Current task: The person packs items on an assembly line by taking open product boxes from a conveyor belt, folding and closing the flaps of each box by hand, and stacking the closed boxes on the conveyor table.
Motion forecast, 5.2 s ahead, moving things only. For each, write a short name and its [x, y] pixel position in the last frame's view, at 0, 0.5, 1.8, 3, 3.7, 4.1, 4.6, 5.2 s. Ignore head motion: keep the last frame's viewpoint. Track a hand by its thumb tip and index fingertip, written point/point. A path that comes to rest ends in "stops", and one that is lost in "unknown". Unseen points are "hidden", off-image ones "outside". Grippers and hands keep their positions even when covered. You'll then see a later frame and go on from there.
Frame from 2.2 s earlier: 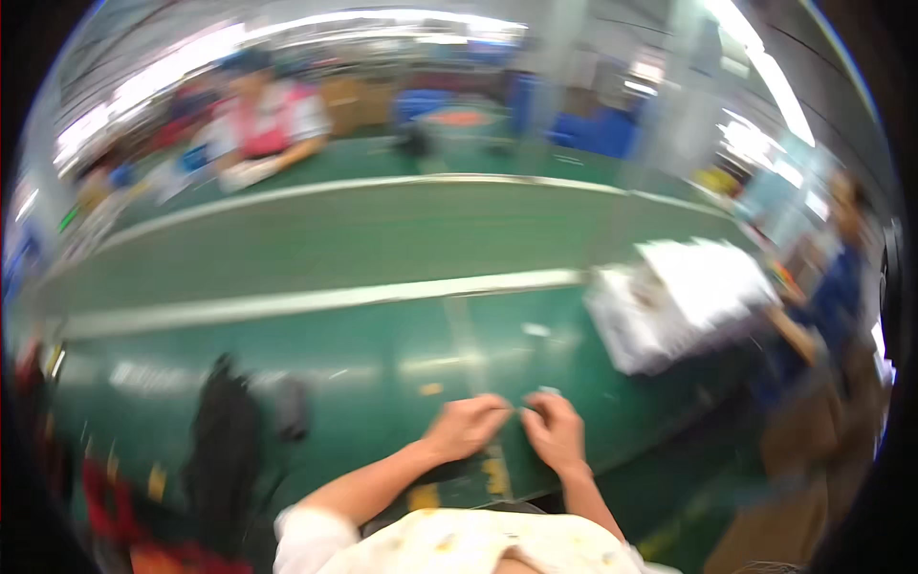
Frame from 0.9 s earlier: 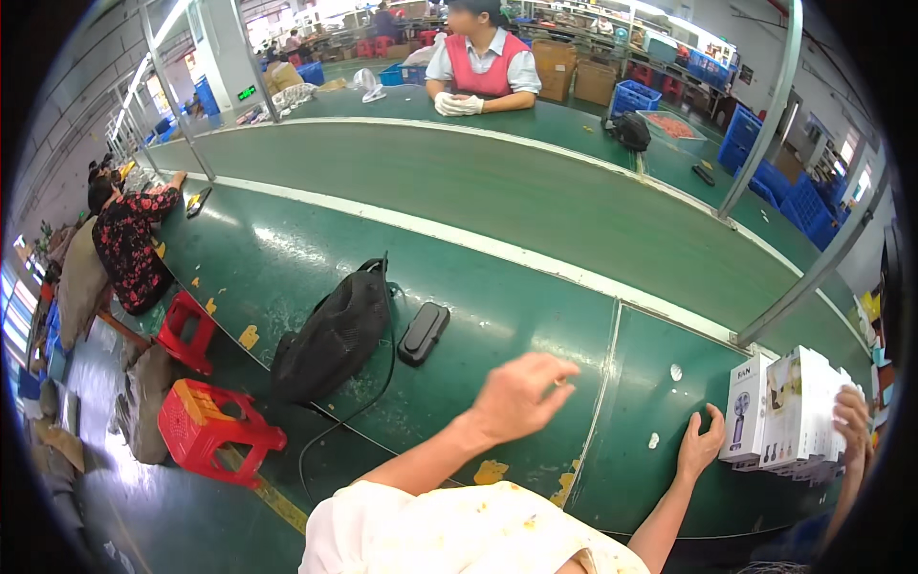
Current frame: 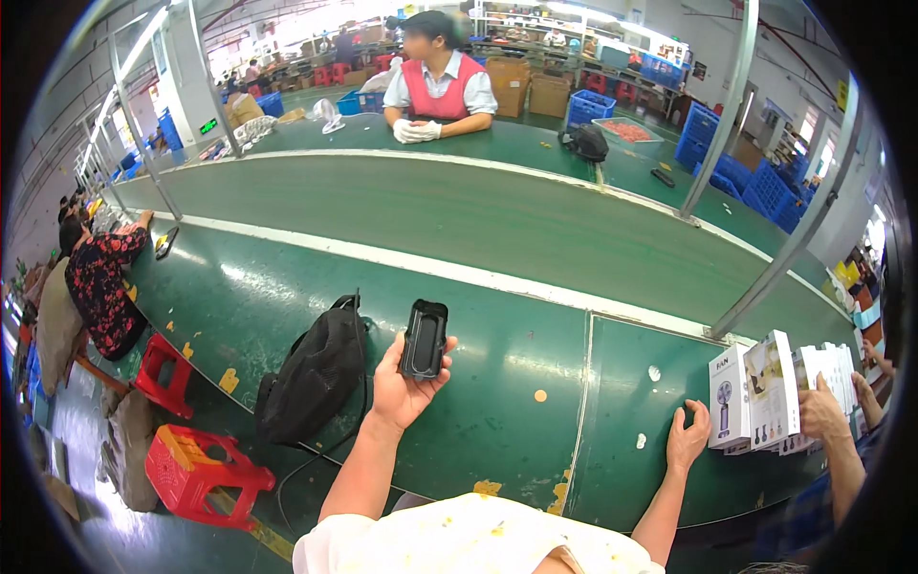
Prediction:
small black rectangular device: [425, 339] [444, 342] [385, 358] [391, 345] stops
left hand: [397, 332]/[438, 330] [419, 332]/[453, 331] [448, 367]/[436, 330] unknown

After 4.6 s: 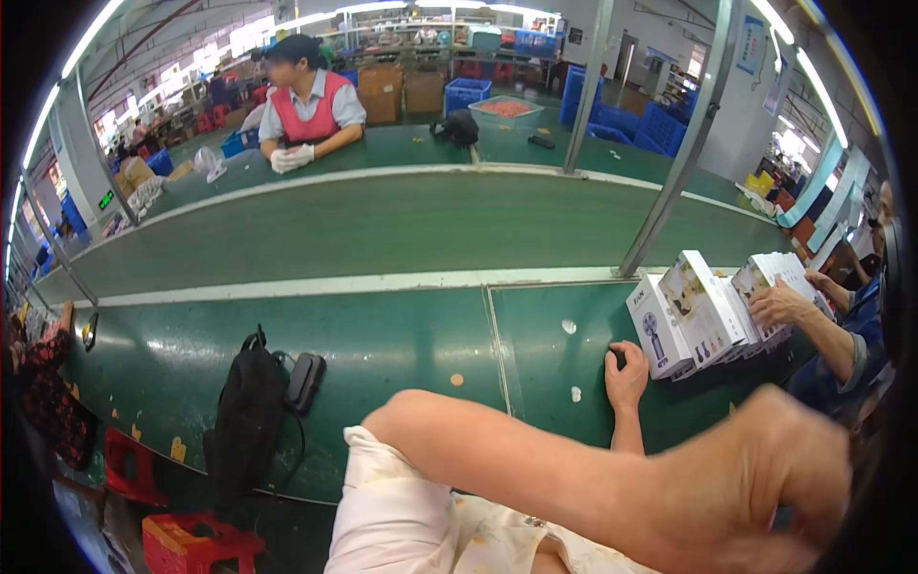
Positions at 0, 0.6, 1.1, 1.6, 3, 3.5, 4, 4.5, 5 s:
white product box with yellowish photo: [701, 306] [701, 306] [701, 306] [701, 306] [701, 306] [701, 306] [694, 311] [643, 332] [644, 332]
left hand: outside/[786, 564] [512, 364]/[518, 359] [469, 374]/[473, 367] [504, 372]/[506, 366] [474, 367]/[477, 366] [469, 369]/[470, 366] [472, 374]/[474, 371] [477, 378]/[478, 375] [478, 379]/[480, 377]
right hand: [612, 356]/[615, 350] [592, 357]/[596, 352] [592, 350]/[588, 345] [616, 348]/[617, 342] [602, 351]/[604, 348] [600, 357]/[605, 351] [689, 351]/[722, 348] [631, 368]/[669, 373] [629, 368]/[669, 374]

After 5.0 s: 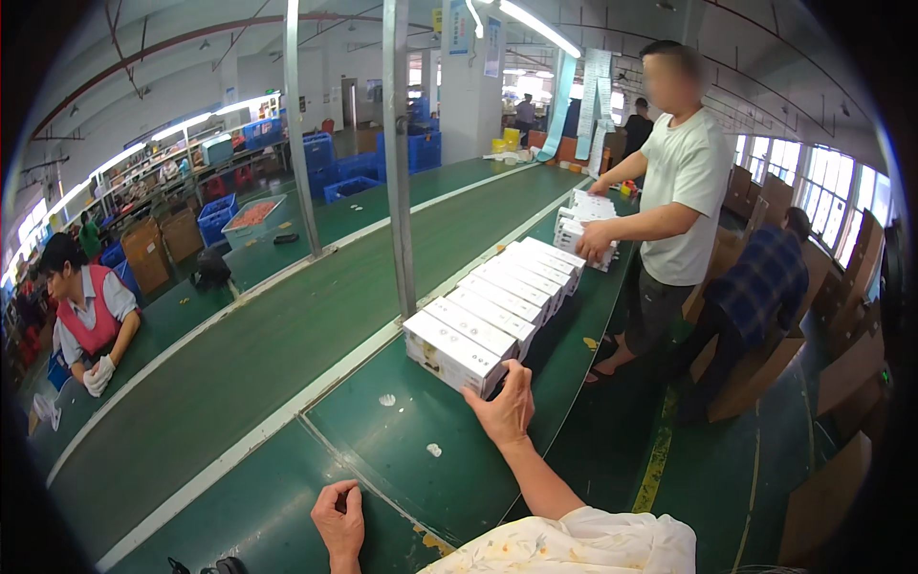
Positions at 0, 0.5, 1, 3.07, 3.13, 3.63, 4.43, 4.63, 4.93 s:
white product box with yellowish photo: [452, 354] [453, 354] [489, 326] [502, 275] [502, 275] [502, 275] hidden hidden hidden
row of white product boxes: [512, 290] [515, 291] [537, 273] [546, 240] [546, 240] [546, 240] hidden hidden hidden
right hand: [467, 387]/[504, 366] [414, 390]/[427, 354] [459, 353]/[467, 328] [408, 395]/[405, 383] [408, 396]/[405, 383] [407, 397]/[404, 384] [408, 399]/[404, 391] [407, 401]/[404, 393] [403, 393]/[400, 384]

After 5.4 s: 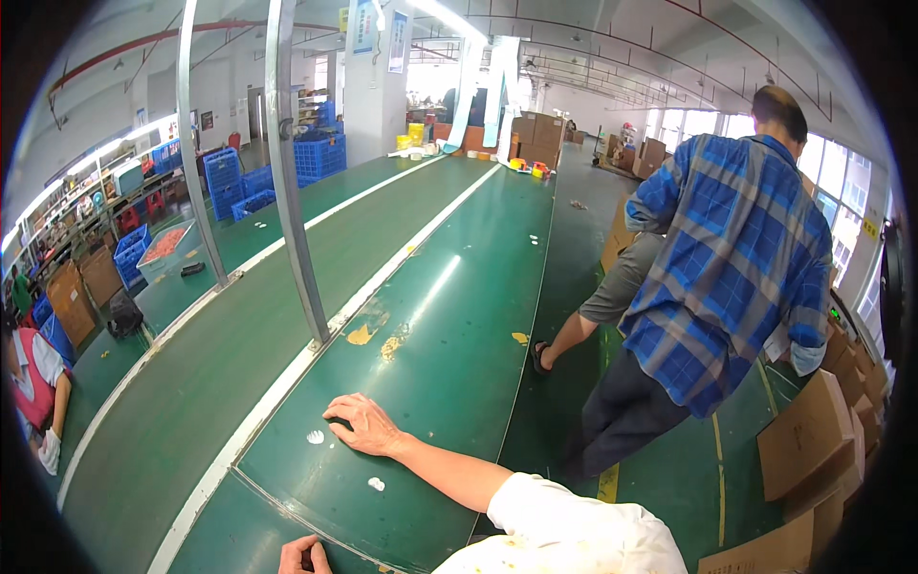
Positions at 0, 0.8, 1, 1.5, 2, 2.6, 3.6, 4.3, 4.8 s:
left hand: [315, 542]/[312, 534] [338, 531]/[334, 526] [342, 535]/[338, 529] [335, 540]/[332, 534] [343, 560]/[335, 549] [330, 570]/[323, 560] [321, 545]/[317, 538] [332, 540]/[330, 534] [337, 542]/[334, 536]
right hand: [334, 424]/[330, 416] [362, 413]/[351, 399] [346, 429]/[335, 417] [308, 514]/[282, 502] [311, 534]/[283, 520] [305, 544]/[279, 528] [290, 528]/[269, 513] [300, 516]/[278, 506] [306, 517]/[282, 509]

